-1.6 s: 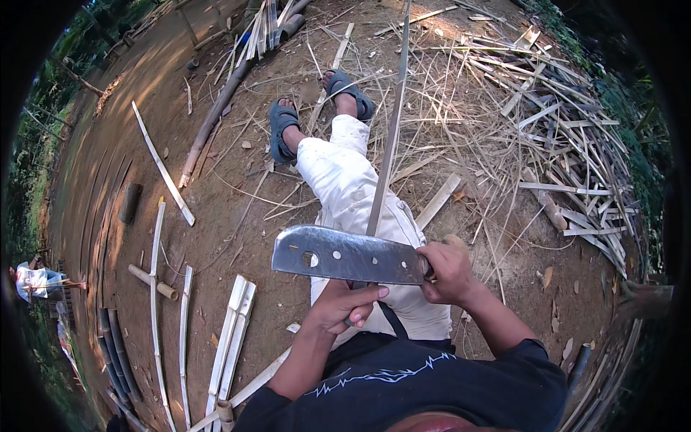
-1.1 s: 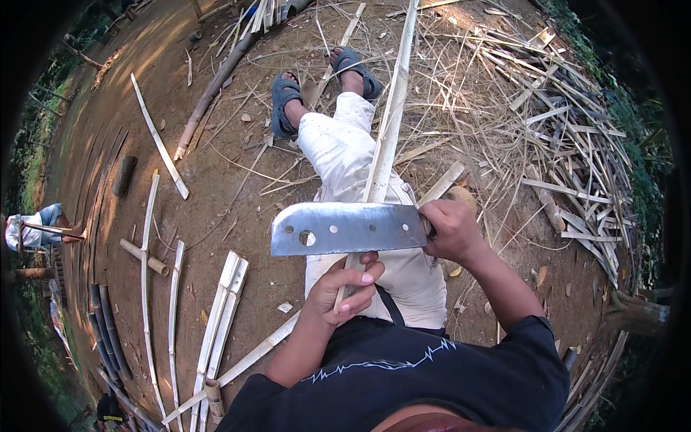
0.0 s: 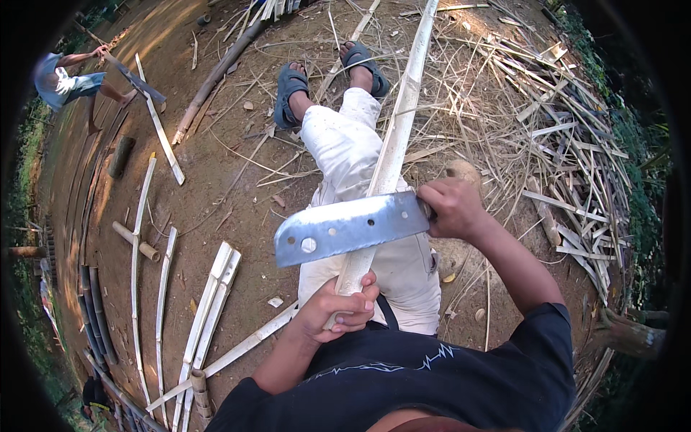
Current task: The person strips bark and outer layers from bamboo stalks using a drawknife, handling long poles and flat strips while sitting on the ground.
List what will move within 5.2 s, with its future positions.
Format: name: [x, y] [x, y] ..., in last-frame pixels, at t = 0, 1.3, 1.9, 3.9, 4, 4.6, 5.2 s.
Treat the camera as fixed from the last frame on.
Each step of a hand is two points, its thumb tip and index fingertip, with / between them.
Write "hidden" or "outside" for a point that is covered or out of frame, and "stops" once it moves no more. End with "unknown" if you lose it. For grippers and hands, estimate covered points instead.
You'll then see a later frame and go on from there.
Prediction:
broad steel machete with holes and wooden handle: [365, 225] [371, 184] [399, 116] [380, 135] [377, 158] [428, 92] [476, 225]
long wide split bamboo strip: [397, 130] [386, 117] [387, 141] [384, 111] [382, 117] [392, 116] [388, 103]
left hand: [370, 303]/[366, 281] [326, 289]/[351, 286] [336, 292]/[357, 298] [332, 304]/[345, 304] [331, 304]/[344, 305] [331, 312]/[346, 313] [326, 286]/[335, 293]
right hand: [433, 195]/[432, 185] [431, 184]/[434, 173] [439, 155]/[445, 145] [436, 157]/[439, 146] [432, 164]/[433, 151] [460, 134]/[465, 129] [465, 248]/[476, 250]

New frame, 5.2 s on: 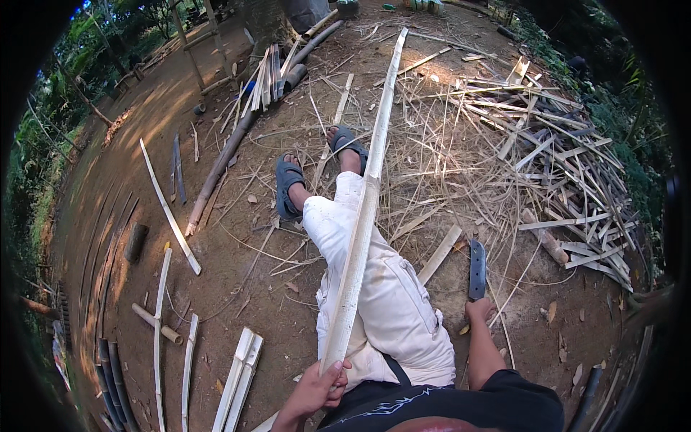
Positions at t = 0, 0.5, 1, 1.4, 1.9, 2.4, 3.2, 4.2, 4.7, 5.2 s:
broad steel machete with holes and wooden handle: [477, 276] [483, 288] [483, 288] [483, 288] [483, 288] [483, 288] [483, 288] [476, 268] [347, 302] [372, 247]
long wide split bamboo strip: [368, 194] [375, 215] [383, 190] [406, 80] outside [204, 229] [353, 259] [361, 274] [360, 267] [358, 282]
left hand: [339, 363]/[349, 368] [328, 389]/[307, 370] [329, 391]/[306, 378] [360, 324]/[328, 316] [401, 276]/[379, 234] [215, 392]/[88, 347] [326, 319]/[336, 350] [336, 337]/[355, 357] [340, 334]/[351, 354] [335, 344]/[349, 367]
right hand: [473, 300]/[484, 299] [379, 182]/[363, 192] [362, 207]/[362, 212] [390, 72]/[386, 98] outside [253, 179]/[240, 167] [349, 240]/[342, 231] [465, 289]/[482, 281] [410, 290]/[400, 279] [432, 223]/[427, 213]

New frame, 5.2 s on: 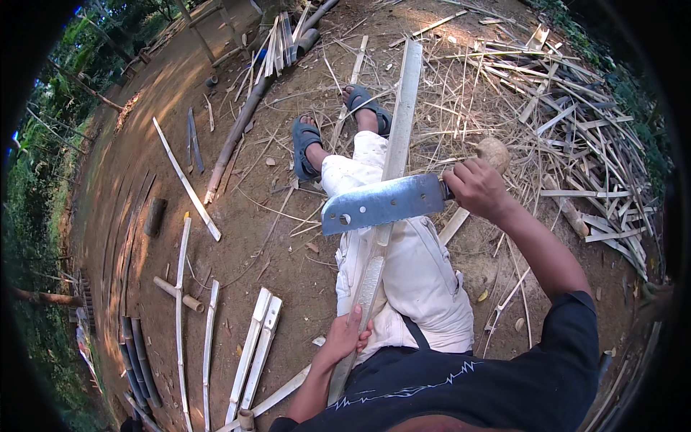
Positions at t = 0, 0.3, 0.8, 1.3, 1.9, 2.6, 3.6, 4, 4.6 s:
broad steel machete with holes and wooden handle: [396, 200] [411, 111] [418, 126] [437, 63] [481, 79] [424, 123] [511, 83] [489, 238] [478, 252]
long wide split bamboo strip: [381, 238] [387, 243] [390, 246] [384, 249] [373, 244] [385, 255] [368, 260] [323, 236] [400, 186]
left hand: [357, 302]/[369, 327] [360, 321]/[371, 345] [366, 339]/[372, 359] [363, 336]/[368, 356] [350, 325]/[361, 342] [362, 341]/[367, 363] [346, 353]/[348, 364] [309, 330]/[318, 342] [402, 239]/[376, 221]
right hand: [458, 179]/[452, 169] [468, 135]/[470, 125] [474, 126]/[474, 117] [485, 90]/[487, 83] [493, 133]/[499, 130] [480, 130]/[481, 123] [513, 115]/[521, 119] [486, 270]/[493, 267] [467, 284]/[481, 280]

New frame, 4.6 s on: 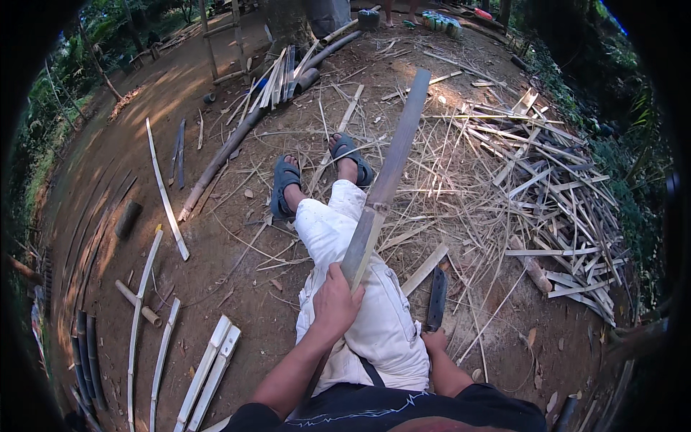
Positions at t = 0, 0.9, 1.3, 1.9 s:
broad steel machete with holes and wooden handle: [436, 305] [436, 303] [439, 297] [329, 297]
long wide split bamboo strip: [365, 238] [359, 247] [349, 247] [347, 249]
left hand: [362, 288]/[338, 269] [327, 345]/[309, 348] [321, 343]/[328, 345] [311, 335]/[326, 355]
right hand: [423, 334]/[438, 330] [422, 332]/[439, 330] [427, 324]/[432, 327] [378, 310]/[382, 295]

